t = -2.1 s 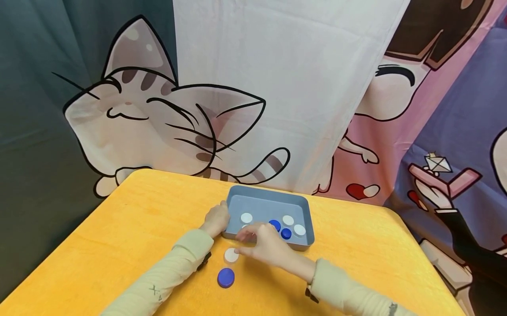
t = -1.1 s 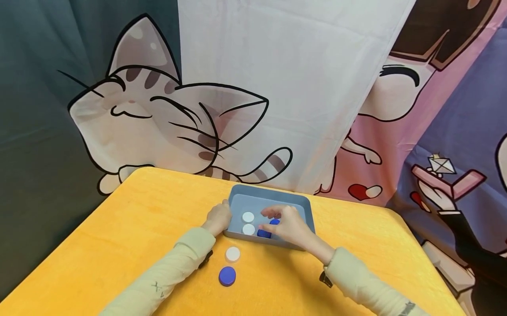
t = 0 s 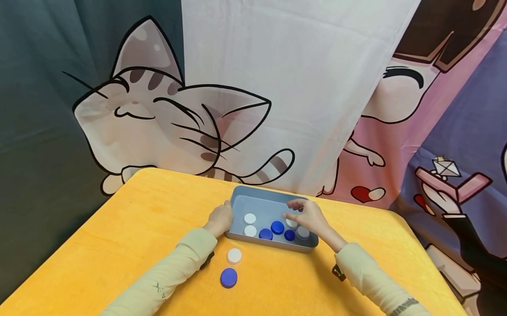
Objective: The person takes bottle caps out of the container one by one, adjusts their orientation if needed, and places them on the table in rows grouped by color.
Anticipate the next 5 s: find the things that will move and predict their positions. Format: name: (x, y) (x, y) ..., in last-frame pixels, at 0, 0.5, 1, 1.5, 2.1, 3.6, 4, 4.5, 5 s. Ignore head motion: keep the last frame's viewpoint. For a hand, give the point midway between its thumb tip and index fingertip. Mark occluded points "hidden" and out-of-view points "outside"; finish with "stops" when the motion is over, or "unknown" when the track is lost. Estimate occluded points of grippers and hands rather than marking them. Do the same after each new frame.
right hand: (285, 212) (291, 214) (292, 217) (292, 221) (291, 224) (291, 222) (291, 219) (289, 218) (284, 219)

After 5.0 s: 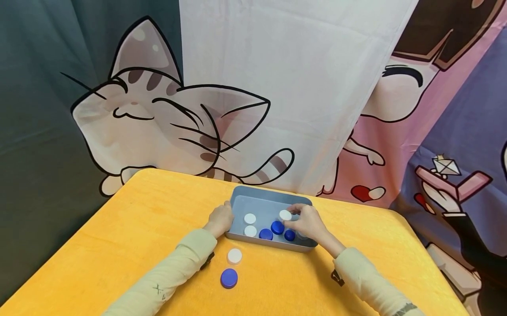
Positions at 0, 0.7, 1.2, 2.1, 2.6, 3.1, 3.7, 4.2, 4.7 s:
white bottle cap: (285, 215) (274, 221) (269, 228) (260, 239) (258, 244) (256, 250) (255, 257) stops
right hand: (284, 219) (273, 225) (267, 232) (258, 244) (257, 249) (254, 255) (252, 262) stops

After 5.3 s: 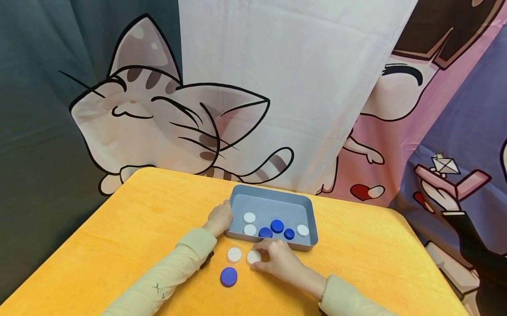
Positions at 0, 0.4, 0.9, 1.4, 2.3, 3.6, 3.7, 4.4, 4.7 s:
right hand: (250, 259) (251, 255) (254, 248) (258, 237) (271, 224) (277, 226) stops

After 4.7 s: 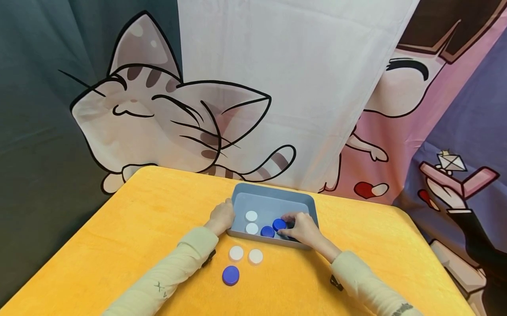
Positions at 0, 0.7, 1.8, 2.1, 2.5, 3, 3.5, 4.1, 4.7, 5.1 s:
blue bottle cap: (280, 225) (279, 225) (275, 225) (270, 229) (265, 237) (260, 244) (258, 251) (257, 263) (254, 274) (254, 275)
right hand: (279, 228) (279, 227) (275, 228) (270, 232) (264, 241) (261, 248) (259, 255) (256, 267) (252, 279) (253, 280)

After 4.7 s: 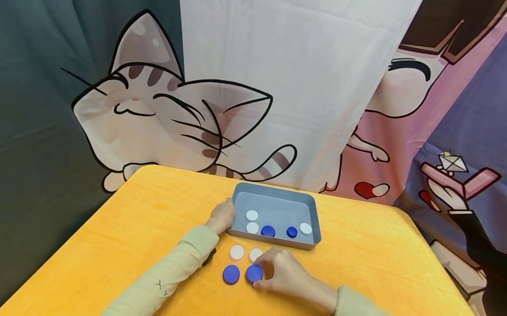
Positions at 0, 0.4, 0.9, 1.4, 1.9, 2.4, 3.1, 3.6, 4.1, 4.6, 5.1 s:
right hand: (253, 278) (253, 280) (252, 281) (253, 276) (252, 266) (254, 255) (254, 229) (259, 212) (259, 206) (255, 210) (253, 215)

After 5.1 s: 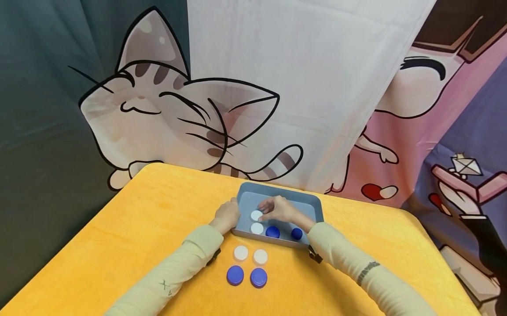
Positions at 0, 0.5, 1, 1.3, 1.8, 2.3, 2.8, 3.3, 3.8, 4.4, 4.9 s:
white bottle cap: (256, 215) (256, 215) (256, 215) (256, 215) (256, 214) (260, 211) (265, 210) (268, 214) (272, 221) (273, 231) (279, 239)
right hand: (258, 216) (257, 217) (255, 218) (256, 218) (256, 218) (260, 215) (265, 214) (267, 218) (271, 225) (273, 236) (279, 244)

